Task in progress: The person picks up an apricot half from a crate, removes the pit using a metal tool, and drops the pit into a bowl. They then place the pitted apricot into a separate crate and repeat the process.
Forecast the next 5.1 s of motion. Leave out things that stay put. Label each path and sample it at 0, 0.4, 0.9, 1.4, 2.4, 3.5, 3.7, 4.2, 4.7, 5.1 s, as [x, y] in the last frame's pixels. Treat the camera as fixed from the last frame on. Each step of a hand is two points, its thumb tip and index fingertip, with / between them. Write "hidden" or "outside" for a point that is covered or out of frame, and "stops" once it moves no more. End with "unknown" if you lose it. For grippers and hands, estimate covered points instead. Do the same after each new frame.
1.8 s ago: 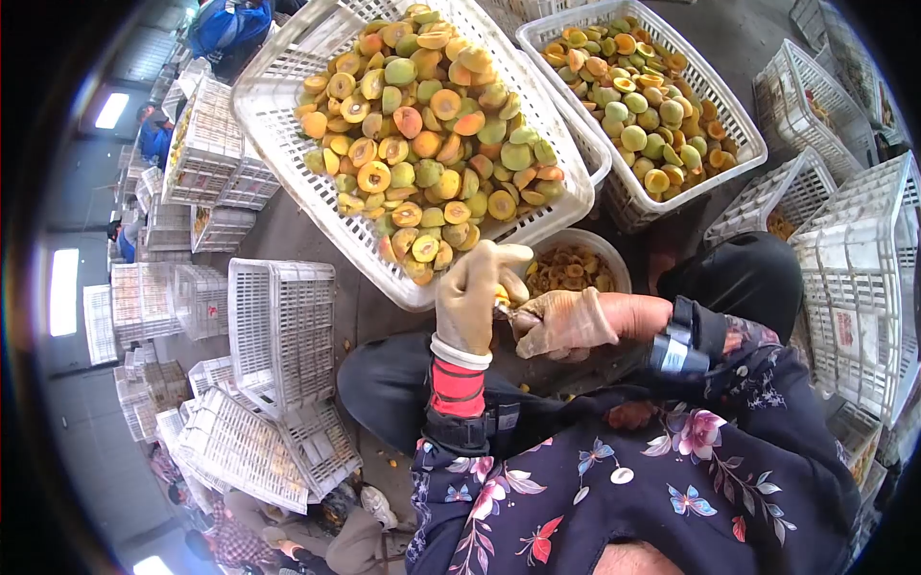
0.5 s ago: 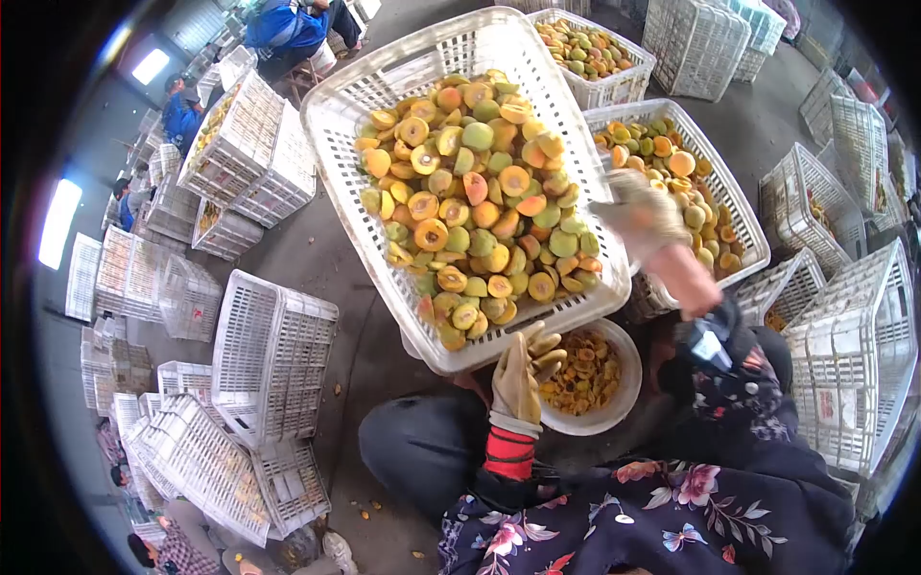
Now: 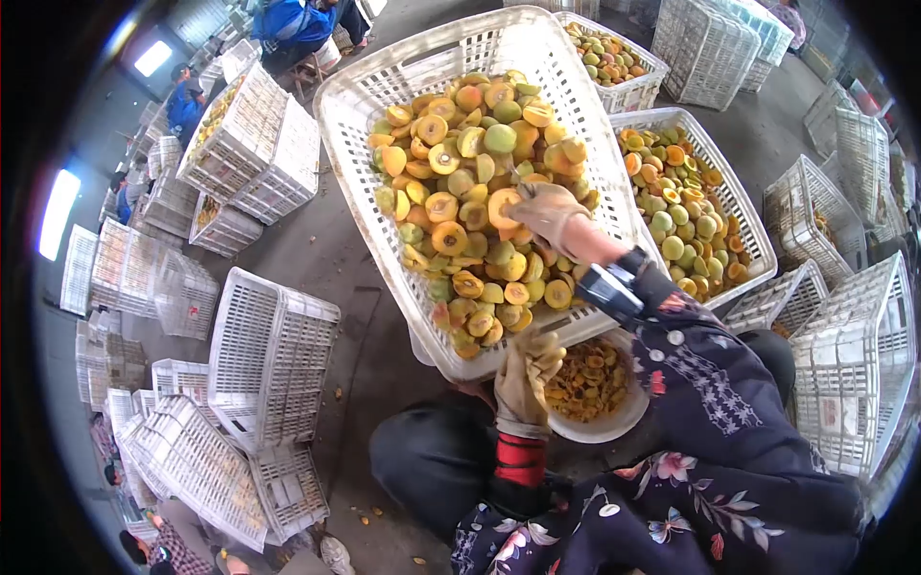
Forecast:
metal loop pitting tool: [520, 184] [577, 343] [593, 391] [597, 381] [596, 400] [628, 296] [705, 164] hidden hidden hidden
large orange apricot half: [505, 208] [557, 366] [569, 375] [582, 372] [581, 379] [618, 335] hidden hidden hidden hidden
left hand: [506, 342]/[531, 327] [562, 357]/[555, 333] [570, 355]/[571, 342] [594, 352]/[598, 340] [569, 336]/[599, 365] [564, 361]/[576, 344] [545, 351]/[565, 344] [523, 348]/[538, 333] [510, 340]/[518, 322] [514, 339]/[517, 320]
right hand: [510, 217]/[527, 217] [589, 377]/[590, 358] [609, 409]/[616, 393] [606, 413]/[602, 395] [603, 436]/[611, 431] [633, 327]/[637, 311] [676, 204]/[685, 189] [545, 296]/[547, 285] [555, 296]/[560, 284] [549, 299]/[550, 283]

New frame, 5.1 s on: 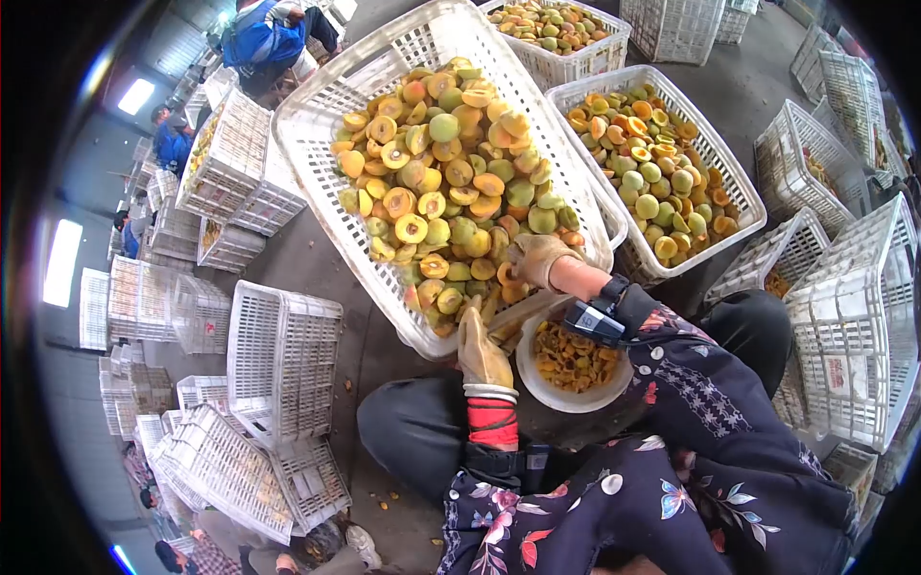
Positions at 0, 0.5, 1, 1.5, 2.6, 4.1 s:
metal loop pitting tool: hidden hidden [512, 287] [538, 344] [536, 382] [542, 385]
orange apricot half: [509, 273] [508, 272] [511, 316] [526, 339] [542, 350] [538, 347]
left hand: [471, 313]/[478, 294] [479, 288]/[485, 273] [484, 300]/[506, 284] [477, 317]/[519, 306] [503, 313]/[539, 310] [489, 311]/[530, 294]
right hand: [515, 271]/[517, 255] [518, 277]/[523, 263] [521, 315]/[522, 301] [551, 373]/[555, 344] [540, 413]/[532, 398] [562, 421]/[565, 412]

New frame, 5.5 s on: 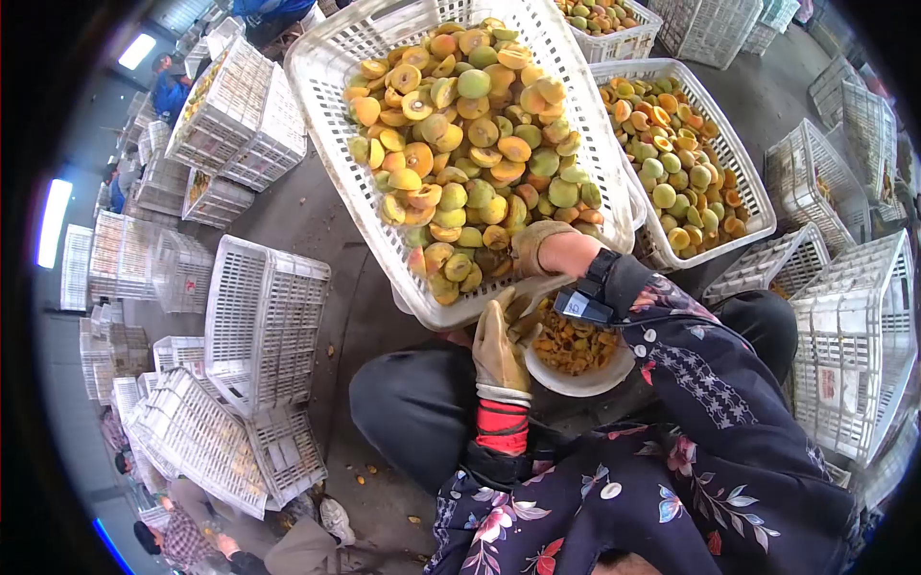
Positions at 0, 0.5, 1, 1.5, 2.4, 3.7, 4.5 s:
metal loop pitting tool: hidden [529, 274] [577, 300] [558, 345] [563, 336] [559, 341] [567, 348]
yellow-orange apricot half: hidden [532, 312] [546, 307] [552, 326] [548, 332] [552, 324] [546, 315]
left hand: [488, 306]/[511, 293] [511, 299]/[522, 278] [525, 299]/[534, 273] [514, 296]/[552, 291] [519, 296]/[548, 291] [520, 279]/[551, 274] [503, 265]/[540, 256]
right hand: [520, 272]/[524, 258] [524, 296]/[529, 294] [583, 326]/[588, 303] [570, 369]/[577, 343] [585, 358]/[586, 341] [563, 366]/[557, 350] [594, 370]/[585, 354]

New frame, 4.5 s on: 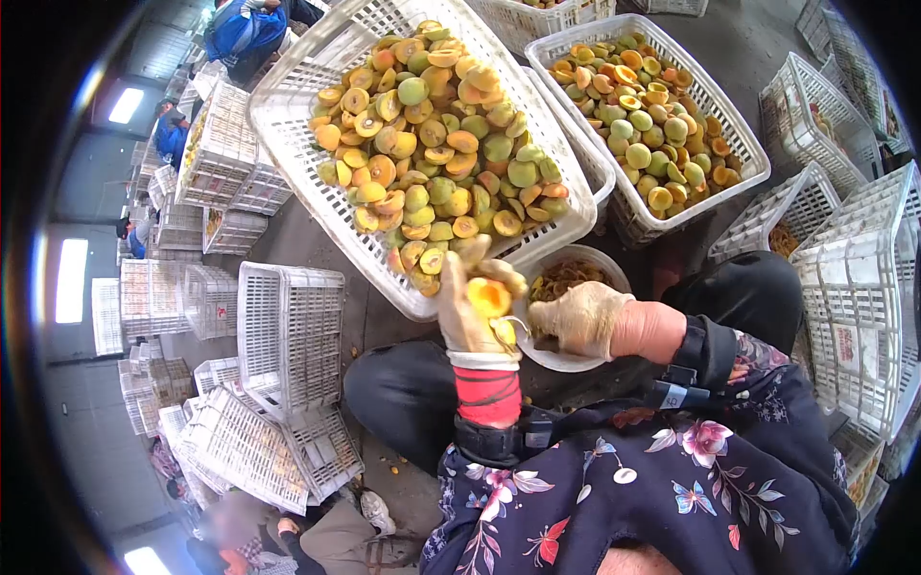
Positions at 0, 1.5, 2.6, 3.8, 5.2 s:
metal loop pitting tool: [520, 326] hidden [509, 316] [511, 336] [531, 177]
left hand: [437, 258]/[476, 243] [453, 281]/[477, 264] [447, 274]/[498, 270] [468, 267]/[521, 282] [475, 286]/[503, 274]
right hand: [547, 347]/[543, 331] [507, 227]/[513, 228] [514, 337]/[515, 314] [522, 374]/[525, 365] [537, 210]/[547, 199]

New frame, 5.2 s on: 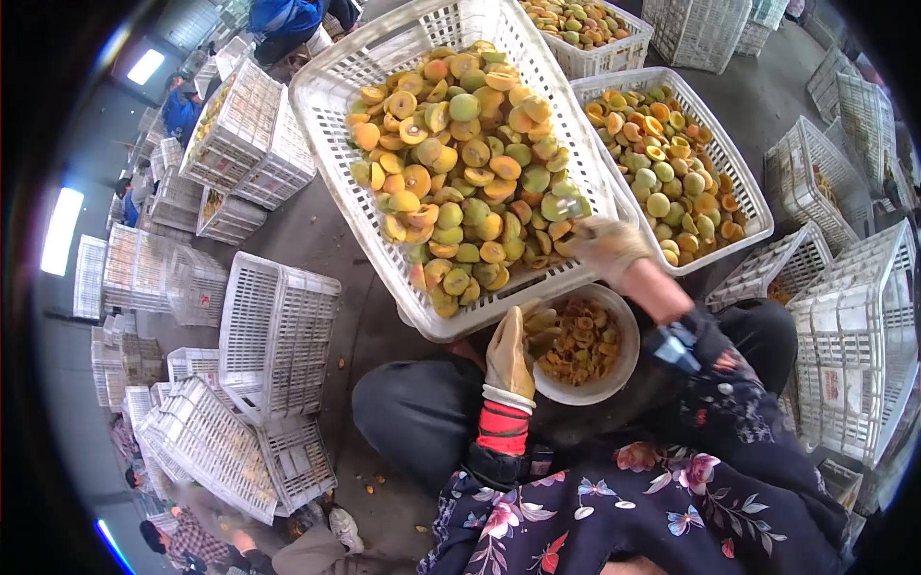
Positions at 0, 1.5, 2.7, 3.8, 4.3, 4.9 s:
metal loop pitting tool: [571, 213] [556, 282] [536, 338] [535, 355] [541, 349] [563, 342]
yellow-green apricot half: hidden [540, 327] [527, 331] [537, 331] [528, 328] [558, 317]
apricot pit with yellow flesh: hidden [539, 327] [530, 330] hidden [532, 336] [559, 327]
left hand: [507, 312]/[532, 303] [529, 312]/[538, 295] [502, 294]/[530, 279] [526, 284]/[550, 296] [489, 283]/[525, 273] [524, 268]/[557, 264]
right hand: [574, 245]/[582, 236] [565, 319]/[570, 310] [541, 378]/[536, 366] [541, 382]/[540, 370] [551, 375]/[549, 356] [566, 372]/[587, 362]

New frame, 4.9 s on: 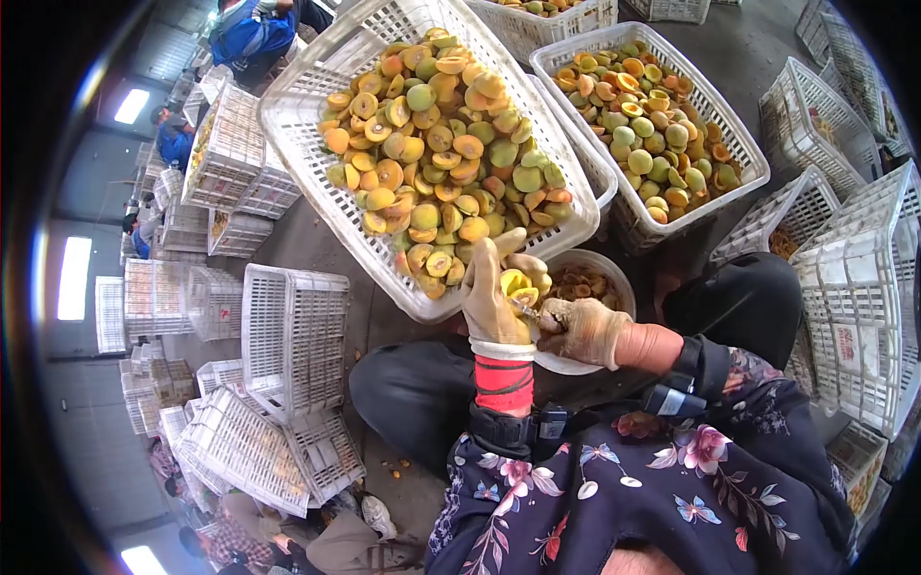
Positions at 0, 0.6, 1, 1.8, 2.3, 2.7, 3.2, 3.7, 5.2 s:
metal loop pitting tool: [532, 312] [541, 319] [524, 289] [435, 168] [401, 136] [405, 159] [406, 160] [525, 162] [515, 308]
yellow-green apricot half: [517, 287] [465, 281] [523, 312] hidden hidden hidden hidden hidden hidden
apricot pit with yellow flesh: [522, 298] [528, 321] hidden hidden hidden hidden hidden hidden hidden
left hand: [474, 244]/[512, 236] [422, 251]/[453, 235] [482, 272]/[514, 254] [448, 284]/[472, 268] [436, 285]/[458, 266] [437, 284]/[452, 264] [441, 284]/[465, 267] [464, 279]/[485, 262] [462, 272]/[501, 252]
right hand: [539, 342]/[560, 331] [564, 332]/[567, 324] [547, 319]/[543, 296] [445, 193]/[456, 175] [406, 160]/[419, 150] [423, 181]/[431, 164] [440, 167]/[435, 158] [522, 185]/[529, 164] [536, 314]/[539, 298]

